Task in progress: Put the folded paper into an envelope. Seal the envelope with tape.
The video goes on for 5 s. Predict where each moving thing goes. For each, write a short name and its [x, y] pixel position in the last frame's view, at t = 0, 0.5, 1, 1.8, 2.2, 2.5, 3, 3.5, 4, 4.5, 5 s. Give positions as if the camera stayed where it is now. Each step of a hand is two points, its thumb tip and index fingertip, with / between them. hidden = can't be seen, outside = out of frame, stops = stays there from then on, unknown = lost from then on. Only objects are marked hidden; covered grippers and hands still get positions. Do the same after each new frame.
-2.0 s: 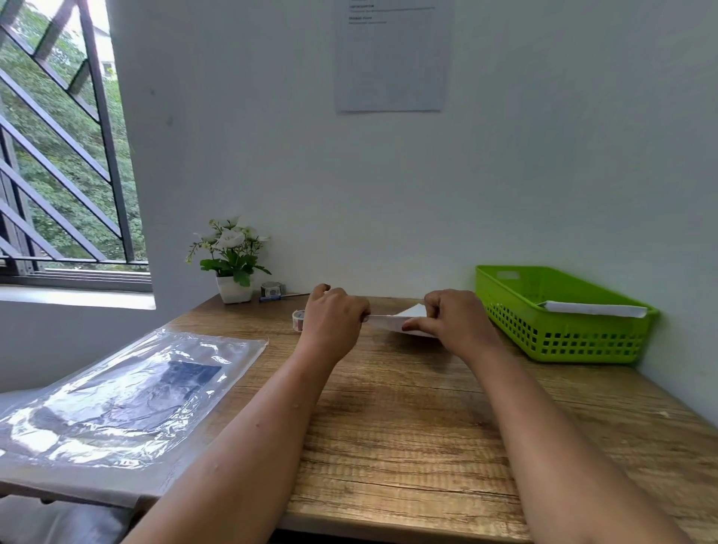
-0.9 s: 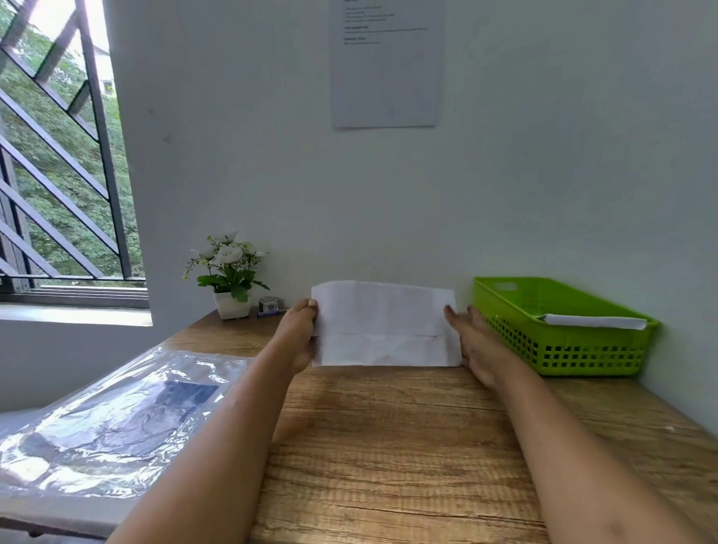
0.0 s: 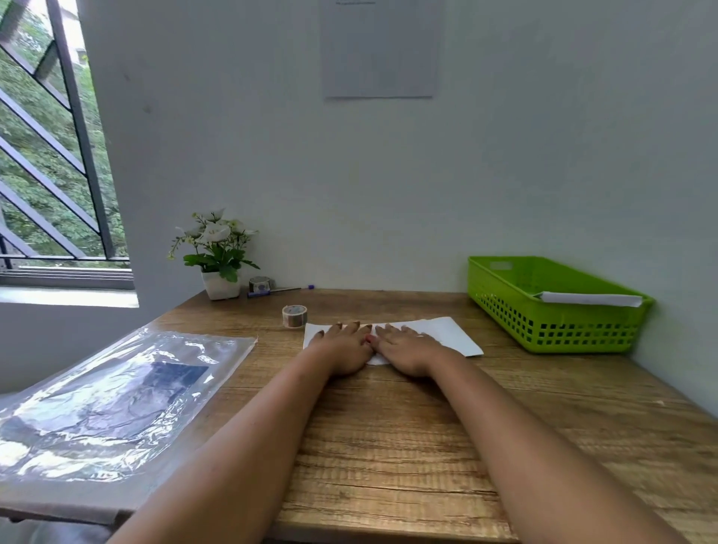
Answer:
white envelope: [393, 338] [390, 341] [384, 342] [384, 342] [384, 342] [384, 342] [384, 342] [384, 342] [384, 342] [363, 338] [349, 353]
small roll of patterned tape: [294, 316] [294, 316] [300, 314] [385, 323] [395, 330] [377, 315] [377, 325] [345, 307] [305, 313] [314, 308] [314, 308]
piece of patterned tape: hidden hidden hidden hidden hidden hidden [387, 323] [398, 311] [421, 326] [408, 342] [422, 337]
left hand: [371, 338]/[368, 321] [375, 345]/[354, 324] [302, 317]/[296, 303] [366, 326]/[381, 320] [368, 333]/[390, 332] [356, 315]/[372, 317] [371, 326]/[383, 320] [349, 309]/[343, 306] [297, 318]/[299, 308] [390, 334]/[391, 311] [410, 362]/[404, 342]
right hand: [369, 336]/[375, 323] [408, 338]/[433, 325] [391, 333]/[404, 315] [391, 300]/[380, 300] [400, 305]/[389, 312] [390, 307]/[380, 306] [392, 313]/[385, 305] [405, 305]/[404, 297] [435, 323]/[425, 315] [411, 338]/[408, 328] [427, 326]/[425, 320]

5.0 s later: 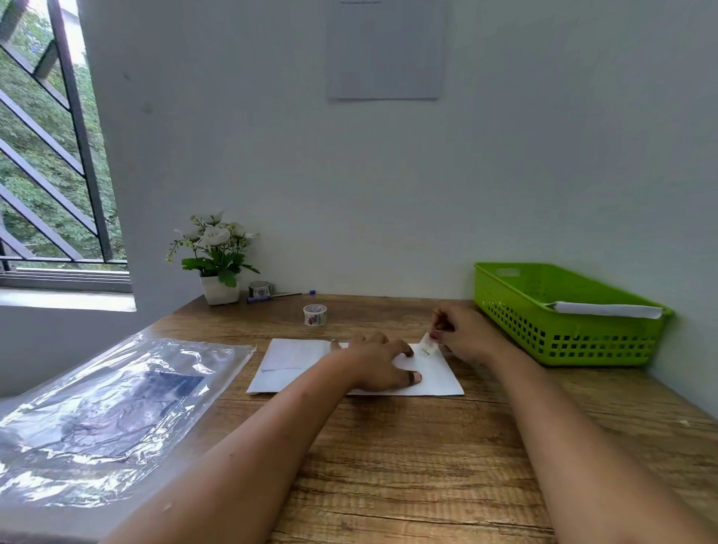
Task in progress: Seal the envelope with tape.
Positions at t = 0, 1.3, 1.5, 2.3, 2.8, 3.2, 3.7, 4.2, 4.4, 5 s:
right hand: [433, 334]/[432, 328] [429, 345]/[423, 336] [428, 347]/[422, 336] [432, 353]/[439, 345] [436, 352]/[443, 344] [428, 355]/[437, 346] [422, 354]/[439, 349] [434, 363]/[440, 349] [442, 361]/[444, 348] [430, 346]/[447, 346]

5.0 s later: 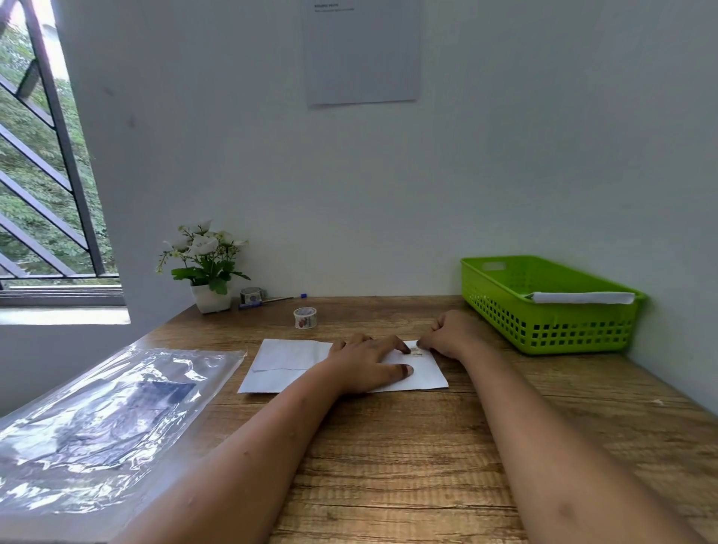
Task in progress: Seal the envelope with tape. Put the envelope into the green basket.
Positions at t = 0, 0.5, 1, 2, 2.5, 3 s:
white envelope: [343, 365] [358, 364] [336, 333] [390, 315] [425, 264] [546, 272]
piece of patterned tape: [415, 351] [418, 345] [401, 328] [368, 295] [390, 236] [504, 248]
left hand: [405, 366]/[403, 349] [313, 350]/[283, 327] [265, 325]/[262, 302] [375, 324]/[374, 319] [417, 264]/[404, 256] [537, 268]/[505, 272]
right hand: [417, 342]/[434, 341] [430, 326]/[436, 336] [421, 322]/[429, 323] [419, 337]/[411, 330] [457, 264]/[448, 255] [594, 270]/[575, 267]

